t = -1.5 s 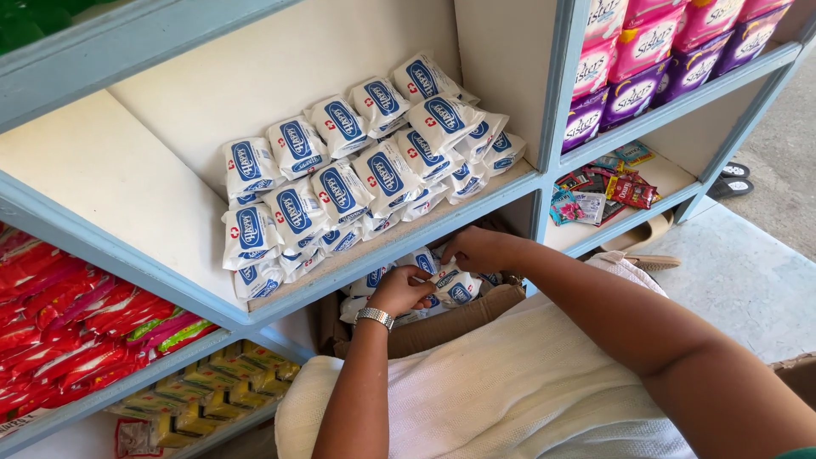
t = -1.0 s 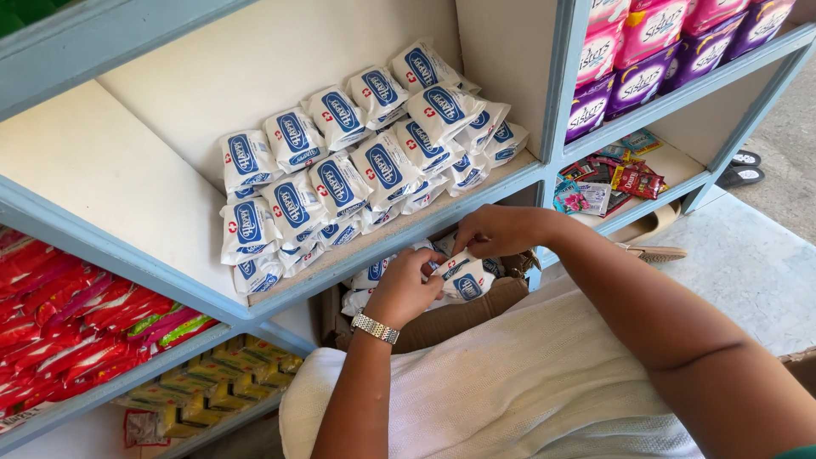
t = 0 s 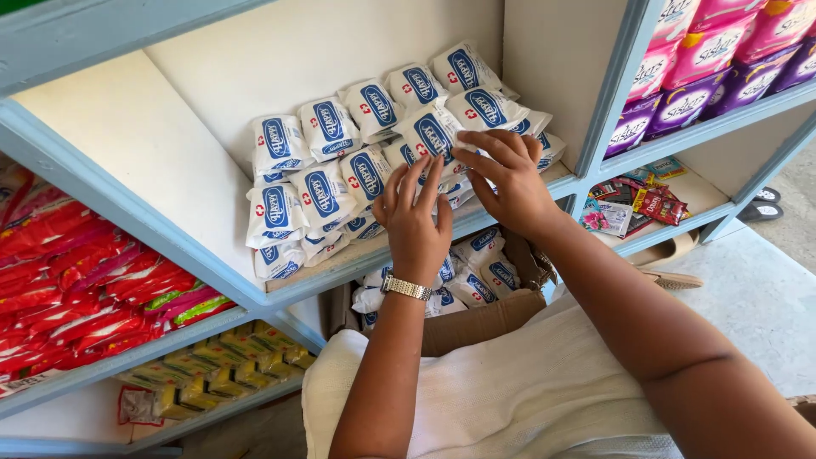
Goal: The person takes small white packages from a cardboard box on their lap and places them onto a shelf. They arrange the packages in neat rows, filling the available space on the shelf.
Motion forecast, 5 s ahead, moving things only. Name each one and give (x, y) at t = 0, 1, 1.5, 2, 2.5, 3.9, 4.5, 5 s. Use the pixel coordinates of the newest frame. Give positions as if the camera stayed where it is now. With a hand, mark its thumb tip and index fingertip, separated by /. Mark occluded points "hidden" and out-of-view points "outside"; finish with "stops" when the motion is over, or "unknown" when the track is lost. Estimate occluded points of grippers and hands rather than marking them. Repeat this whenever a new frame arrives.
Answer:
left hand: (442, 199)/(439, 160) (439, 187)/(426, 152) (443, 248)/(443, 245) (437, 272)/(440, 266) (407, 305)/(423, 295) (436, 258)/(411, 241) (433, 258)/(413, 241) (428, 266)/(415, 249)
right hand: (472, 177)/(455, 152) (459, 167)/(458, 128) (447, 253)/(446, 239) (437, 271)/(438, 257) (468, 303)/(444, 306) (437, 251)/(446, 234) (439, 264)/(442, 234) (438, 260)/(443, 243)

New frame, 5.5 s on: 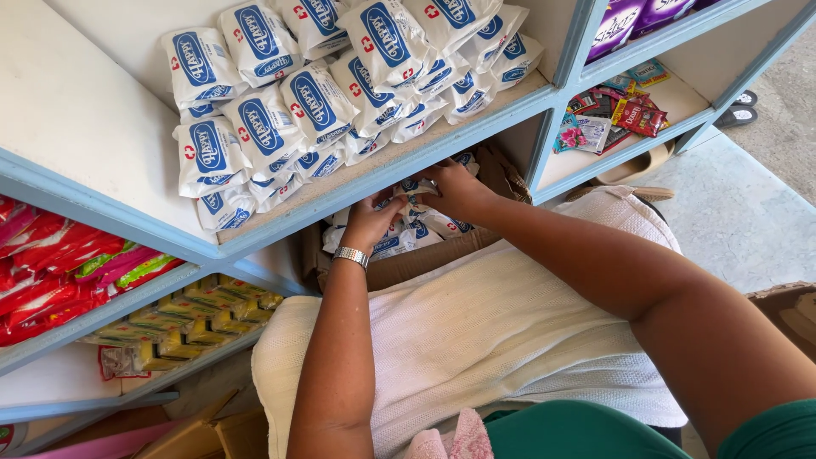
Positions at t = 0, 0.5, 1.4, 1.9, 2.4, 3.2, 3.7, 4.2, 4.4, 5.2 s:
white Happy packet with blue label: (411, 193) (415, 195) (444, 202) (349, 55) (345, 41) (359, 47) stops
white Happy packet with blue label: hidden hidden hidden hidden hidden hidden hidden hidden (429, 225) (433, 206)
left hand: (405, 196)/(399, 186) (398, 200)/(393, 187) (408, 202)/(421, 185) (355, 137)/(335, 91) (375, 121)/(325, 71) (400, 168)/(404, 162) (425, 220)/(423, 219) (418, 224)/(393, 221) (420, 235)/(389, 223) (448, 223)/(416, 191)
right hand: (419, 203)/(413, 178) (432, 203)/(420, 184) (468, 196)/(444, 184) (398, 118)/(360, 76) (371, 83)/(349, 47) (422, 182)/(417, 176) (428, 233)/(419, 219) (451, 250)/(441, 238) (453, 251)/(439, 236) (451, 239)/(463, 226)

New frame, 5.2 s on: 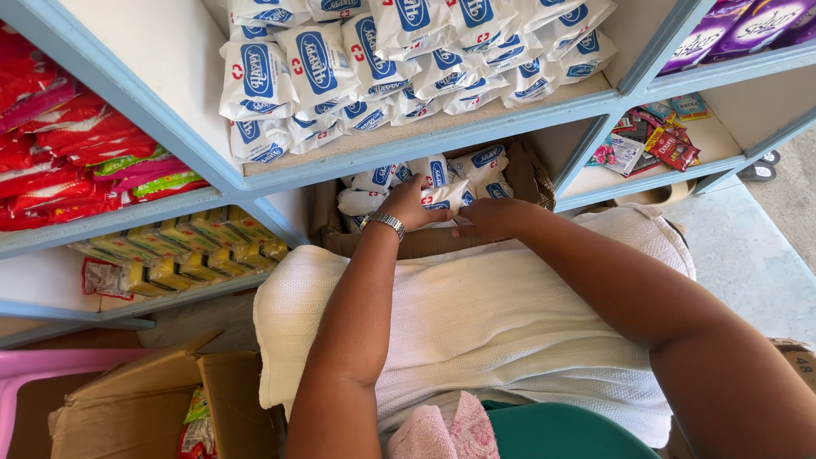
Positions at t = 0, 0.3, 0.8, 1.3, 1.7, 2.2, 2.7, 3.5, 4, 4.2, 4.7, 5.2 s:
white Happy packet with blue label: (442, 200) (441, 178) (440, 179) (457, 172) (450, 170) (444, 175) (448, 179) (447, 181) (455, 213) (461, 213) (451, 139) (335, 41)
left hand: (454, 220)/(428, 181) (448, 207)/(427, 161) (440, 207)/(429, 159) (438, 188)/(434, 165) (428, 176)/(422, 167) (436, 183)/(428, 176) (435, 189)/(426, 179) (426, 182)/(426, 170) (448, 204)/(450, 194) (446, 191)/(454, 187) (418, 135)/(425, 114) (342, 100)/(339, 75)
right hand: (453, 236)/(466, 226) (456, 203)/(467, 168) (458, 183)/(462, 156) (478, 153)/(478, 149) (486, 149)/(489, 144) (465, 178)/(463, 166) (468, 169)/(468, 161) (474, 172)/(463, 161) (479, 198)/(469, 186) (484, 198)/(480, 187) (490, 135)/(474, 114) (401, 78)/(384, 60)

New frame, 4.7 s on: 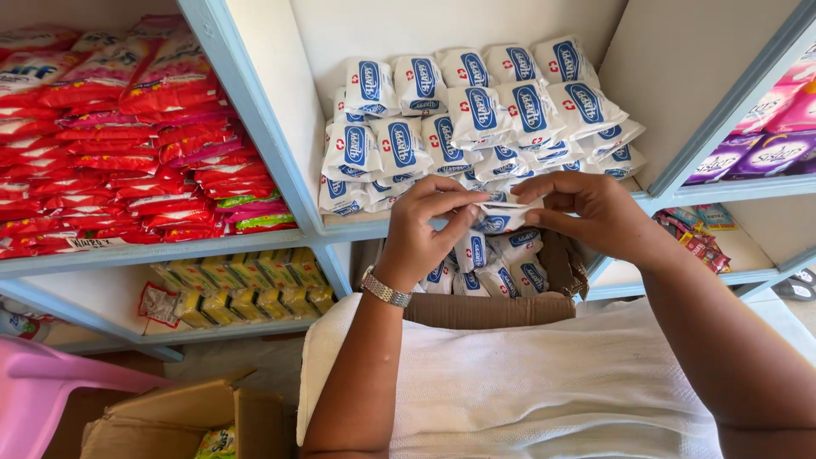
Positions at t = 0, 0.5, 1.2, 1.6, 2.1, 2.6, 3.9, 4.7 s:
white Happy packet with blue label: (500, 217) (420, 137) (420, 122) (421, 113) (437, 124) stops
white Happy packet with blue label: hidden hidden hidden hidden hidden hidden (490, 277) (500, 263)
left hand: (476, 211)/(484, 196) (418, 177)/(422, 160) (422, 170)/(413, 137) (421, 171)/(412, 134) (454, 197)/(466, 194) (511, 271)/(528, 268) (483, 280)/(475, 254) (489, 269)/(485, 244)
right hand: (532, 218)/(520, 200) (467, 167)/(457, 154) (444, 153)/(430, 115) (445, 151)/(433, 109) (474, 221)/(475, 201) (499, 282)/(500, 279) (497, 282)/(483, 262) (512, 249)/(510, 240)

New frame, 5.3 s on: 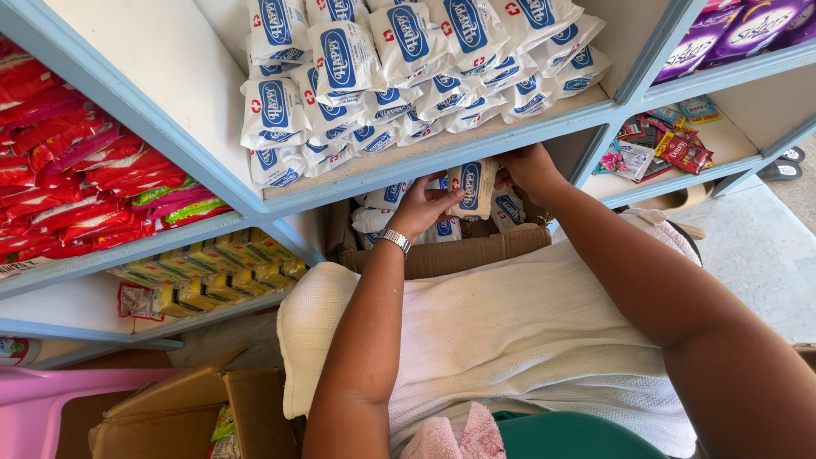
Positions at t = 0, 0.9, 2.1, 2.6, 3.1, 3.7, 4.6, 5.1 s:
white Happy packet with blue label: (471, 187) (460, 186) (463, 200) (421, 150) (295, 57) (281, 62) (289, 74) (289, 74)
left hand: (463, 194)/(447, 175) (450, 200)/(441, 181) (442, 201)/(447, 186) (392, 171)/(394, 128) (303, 126)/(273, 83) (306, 131)/(267, 88) (396, 161)/(415, 153) (428, 263)/(421, 253)
right hand: (493, 152)/(493, 148) (475, 194)/(468, 173) (488, 193)/(466, 180) (467, 157)/(435, 125) (360, 91)/(322, 60) (327, 90)/(297, 63) (423, 209)/(416, 184) (499, 259)/(490, 240)

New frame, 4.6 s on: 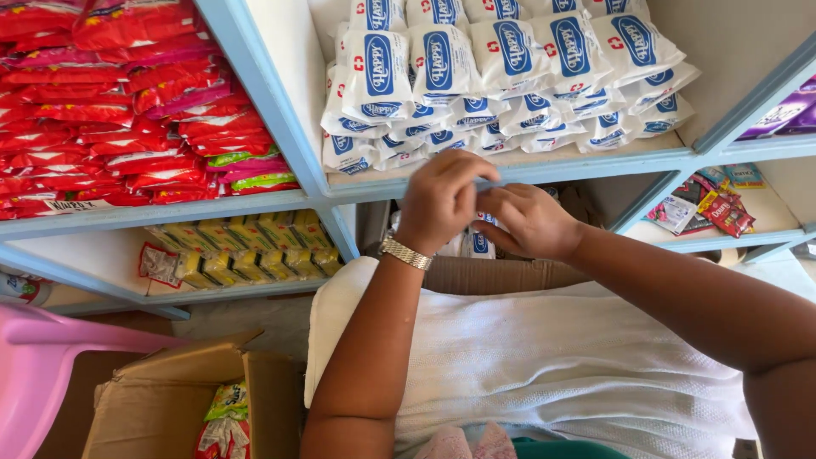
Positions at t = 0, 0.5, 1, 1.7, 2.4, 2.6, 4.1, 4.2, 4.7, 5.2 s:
white Happy packet with blue label: hidden (437, 216) (437, 216) (458, 225) (510, 224) (513, 223) (517, 222) (516, 223) (508, 226) (509, 223)
left hand: (466, 179)/(489, 175) (454, 281)/(448, 270) (483, 304)/(468, 291) (454, 228)/(449, 209) (499, 222)/(492, 209) (498, 213)/(490, 213) (505, 228)/(499, 211) (502, 230)/(499, 212) (485, 207)/(487, 208) (489, 206)/(492, 204)
right hand: (477, 229)/(476, 203) (529, 291)/(520, 270) (556, 295)/(539, 283) (526, 275)/(510, 261) (528, 228)/(527, 210) (529, 226)/(528, 211) (533, 222)/(532, 214) (535, 218)/(534, 213) (539, 219)/(535, 211) (534, 224)/(528, 207)

